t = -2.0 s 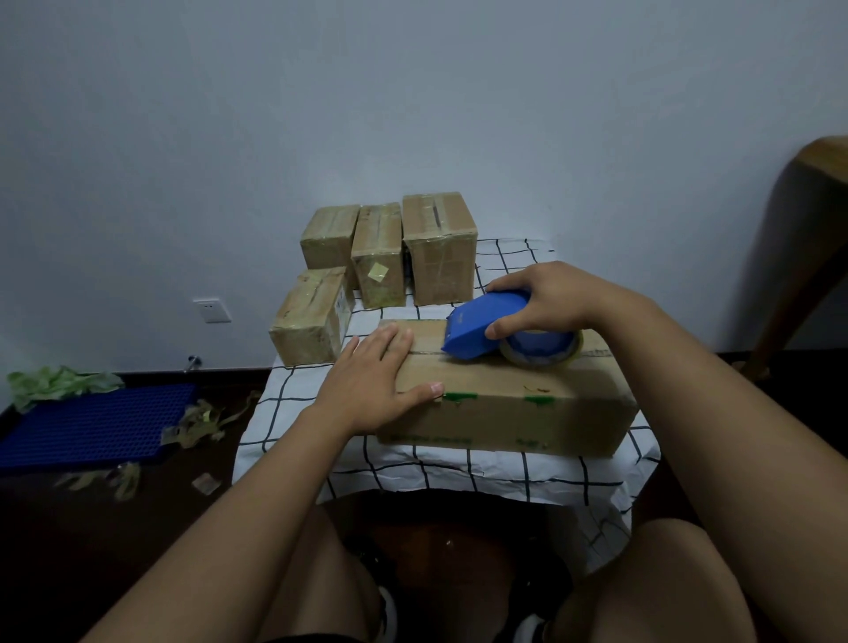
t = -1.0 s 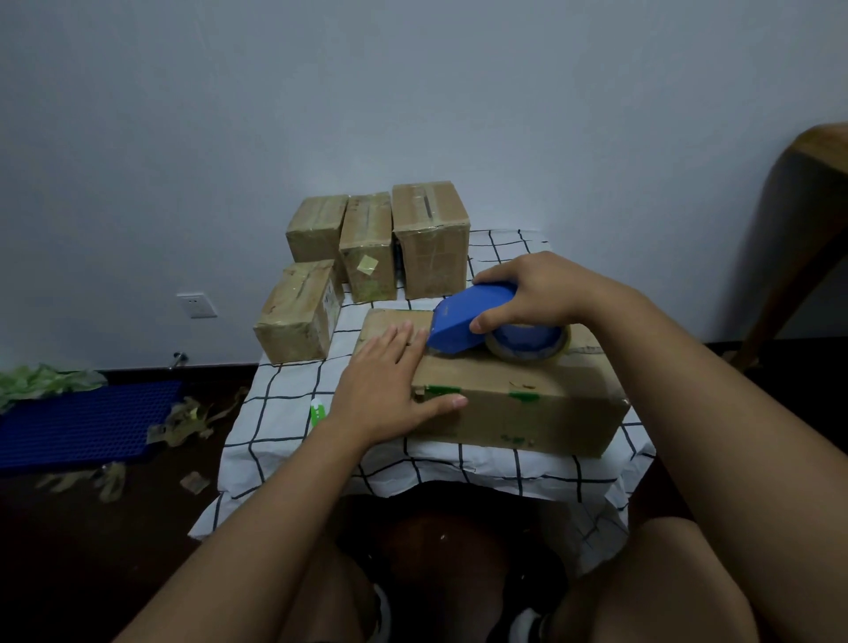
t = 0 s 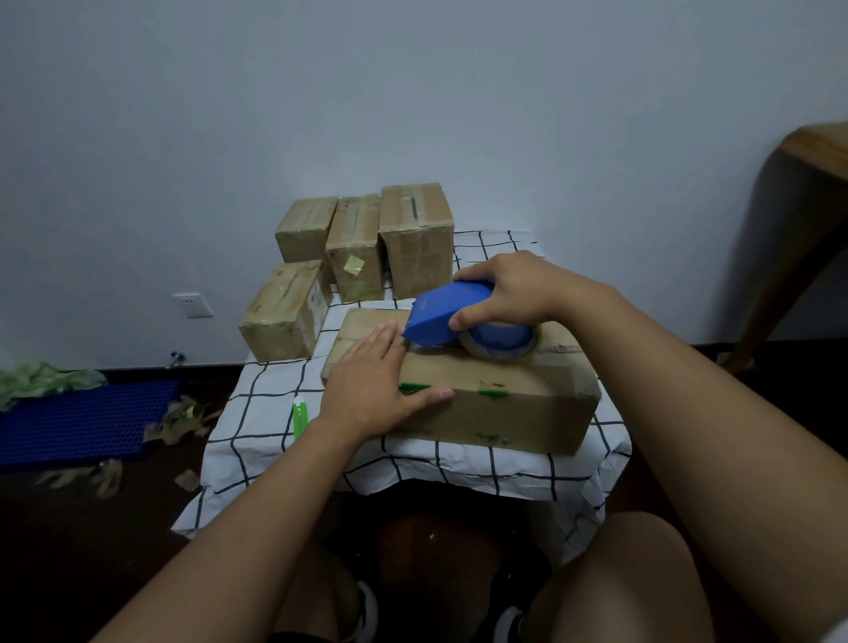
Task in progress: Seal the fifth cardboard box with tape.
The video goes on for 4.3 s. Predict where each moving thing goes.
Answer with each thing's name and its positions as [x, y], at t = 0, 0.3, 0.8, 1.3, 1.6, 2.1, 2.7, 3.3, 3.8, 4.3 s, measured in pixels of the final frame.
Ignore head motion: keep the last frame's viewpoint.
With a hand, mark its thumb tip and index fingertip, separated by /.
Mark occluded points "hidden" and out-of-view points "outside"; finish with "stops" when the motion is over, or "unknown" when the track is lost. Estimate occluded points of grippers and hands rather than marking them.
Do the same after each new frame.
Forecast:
blue tape dispenser with tape roll: [469, 320] [501, 318] [524, 323] [524, 323] [527, 322] [602, 329] [603, 332] [599, 330] [605, 331] [648, 345]
left hand: [451, 388]/[410, 323] [449, 387]/[403, 323] [455, 385]/[420, 324] [502, 399]/[456, 321] [498, 396]/[459, 323] [495, 394]/[456, 323] [549, 409]/[501, 320] [513, 393]/[499, 331] [574, 409]/[521, 315] [577, 405]/[542, 321]
right hand: [449, 317]/[450, 275] [483, 317]/[477, 281] [502, 322]/[497, 280] [501, 320]/[498, 281] [507, 319]/[502, 277] [583, 327]/[570, 282] [588, 334]/[575, 285] [584, 327]/[574, 281] [588, 332]/[582, 283] [637, 346]/[624, 299]

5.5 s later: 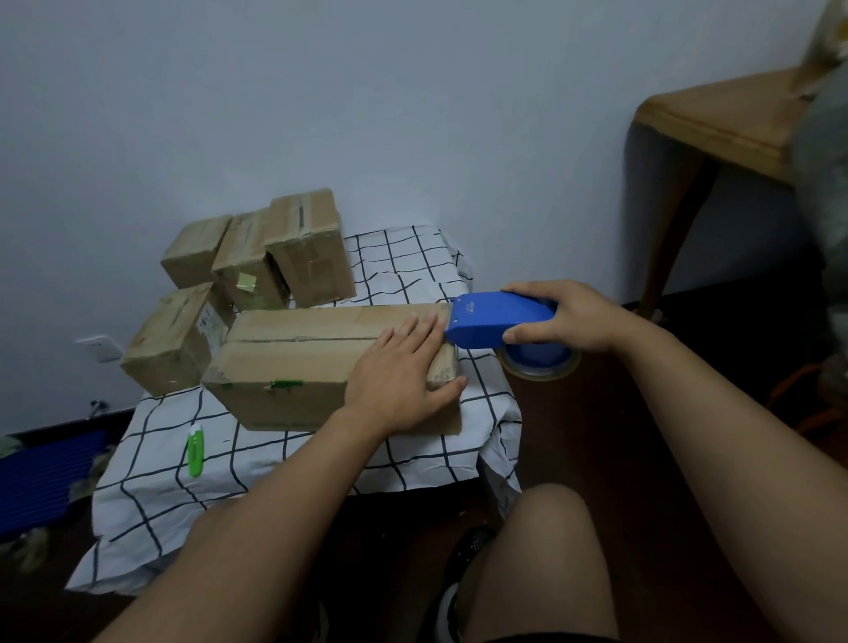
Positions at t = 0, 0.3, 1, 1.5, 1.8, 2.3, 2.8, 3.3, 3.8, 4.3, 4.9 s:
blue tape dispenser with tape roll: [511, 327] [542, 333] [532, 339] [492, 389] [543, 331] [520, 288] [492, 280] [418, 280] [312, 292] [211, 288] [254, 294]
left hand: [465, 375]/[445, 311] [462, 372]/[449, 316] [467, 375]/[451, 316] [465, 378]/[452, 317] [467, 379]/[463, 334] [471, 389]/[460, 345] [470, 386]/[441, 309] [399, 392]/[367, 315] [292, 383]/[271, 328] [269, 388]/[231, 324] [262, 385]/[239, 329]
right hand: [507, 334]/[497, 291] [536, 338]/[527, 294] [519, 348]/[499, 305] [493, 403]/[493, 366] [528, 342]/[542, 311] [504, 291]/[530, 254] [474, 284]/[510, 243] [408, 280]/[426, 241] [298, 294]/[318, 253] [198, 292]/[219, 256] [241, 296]/[256, 259]

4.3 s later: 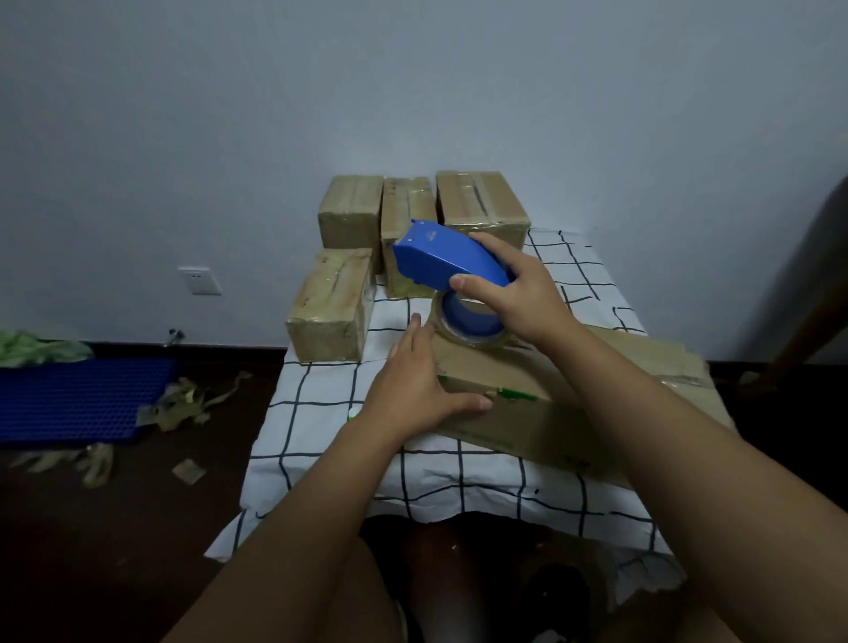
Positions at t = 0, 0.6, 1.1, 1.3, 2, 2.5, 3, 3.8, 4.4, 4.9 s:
long cardboard box with green marks: [563, 400] [556, 399] [545, 373] [558, 376] [578, 384] [603, 307] [609, 359] [608, 369] stops
blue tape dispenser with tape roll: [456, 274] [509, 295] [681, 311] [700, 311] [720, 303] [801, 262] [771, 293] [766, 346] [760, 403] [747, 408]
left hand: [492, 404]/[436, 313] [484, 399]/[454, 323] [506, 388]/[434, 329] [547, 421]/[481, 350] [581, 442]/[539, 346] [652, 355]/[584, 288] [680, 424]/[597, 337] [653, 381]/[620, 358] [637, 349]/[645, 334] [615, 382]/[598, 345]
right hand: [455, 279]/[463, 237] [510, 296]/[510, 251] [690, 317]/[694, 267] [716, 316]/[713, 271] [740, 304]/[737, 262] [833, 259]/[836, 219] [798, 293]/[790, 254] [787, 362]/[772, 292] [772, 431]/[767, 336] [750, 436]/[764, 344]

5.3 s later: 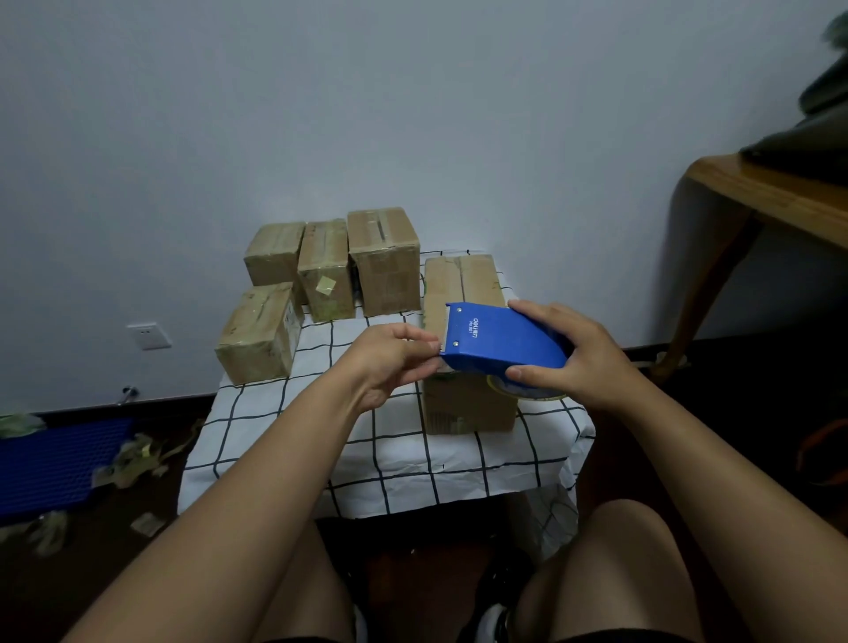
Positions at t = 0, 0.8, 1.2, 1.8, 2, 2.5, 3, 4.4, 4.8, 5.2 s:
blue tape dispenser with tape roll: [507, 345] [559, 359] [574, 352] [565, 347] [566, 347] [563, 349] [560, 353] [606, 364] [596, 367] [582, 365]
left hand: [435, 349]/[437, 343] [398, 343]/[400, 353] [420, 363]/[420, 365] [423, 366]/[419, 373] [426, 369]/[424, 377] [426, 369]/[422, 381] [424, 366]/[415, 370] [490, 403]/[486, 380] [508, 405]/[518, 360] [506, 405]/[521, 354]
right hand: [507, 371]/[510, 302] [556, 373]/[540, 314] [570, 360]/[545, 308] [560, 352]/[533, 306] [561, 353]/[534, 308] [553, 354]/[533, 307] [555, 359]/[531, 313] [607, 373]/[591, 325] [585, 376]/[562, 331] [571, 377]/[554, 337]

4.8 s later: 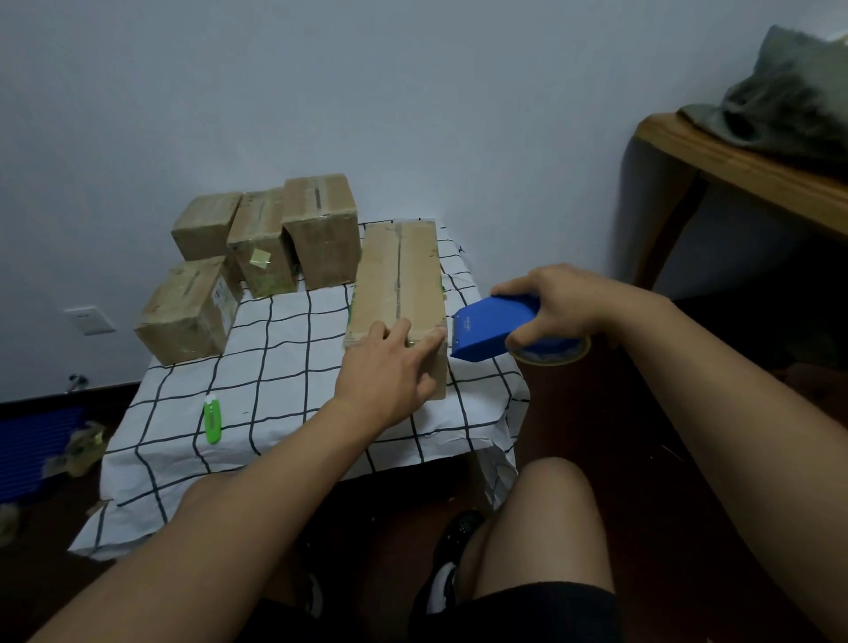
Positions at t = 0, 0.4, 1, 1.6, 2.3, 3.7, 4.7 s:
blue tape dispenser with tape roll: [514, 329] [499, 327] [493, 323] [513, 299] [435, 249] [422, 256] [417, 258]
left hand: [428, 371]/[438, 325] [426, 371]/[442, 319] [426, 370]/[444, 320] [428, 360]/[423, 329] [417, 333]/[422, 332] [441, 342]/[424, 345] [395, 342]/[386, 346]
right hand: [501, 338]/[484, 294] [485, 339]/[475, 300] [482, 337]/[472, 293] [499, 315]/[514, 266] [433, 249]/[454, 222] [418, 256]/[438, 230] [410, 260]/[428, 233]

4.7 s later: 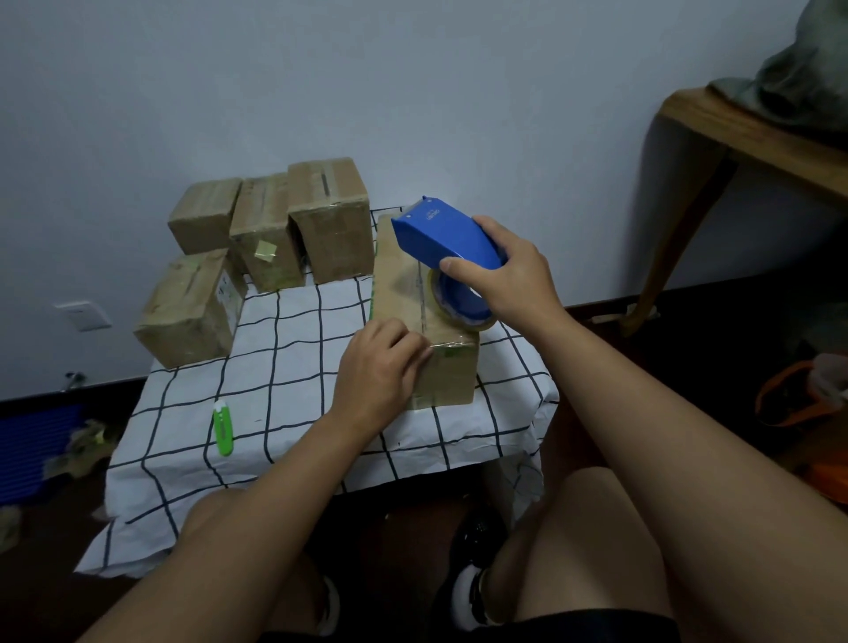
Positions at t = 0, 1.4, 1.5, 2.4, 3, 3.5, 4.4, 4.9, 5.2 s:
long cardboard box with green marks: [424, 313] [418, 315] [417, 315] [420, 313] [423, 309] [420, 307] [396, 314] stops
blue tape dispenser with tape roll: [449, 255] [415, 266] [414, 266] [465, 262] [472, 263] [514, 256] [515, 229] [505, 219] [527, 218]
left hand: [423, 346]/[414, 350] [370, 342]/[374, 339] [370, 343]/[373, 339] [416, 349]/[403, 346] [446, 346]/[432, 352] [489, 353]/[434, 333] [313, 356]/[328, 312] [451, 325]/[421, 267] [443, 314]/[432, 271]
right hand: [444, 257]/[460, 225] [409, 272]/[433, 231] [410, 272]/[434, 231] [458, 265]/[487, 226] [464, 272]/[487, 236] [510, 256]/[543, 228] [514, 226]/[545, 197] [503, 212]/[537, 184] [525, 210]/[561, 186]

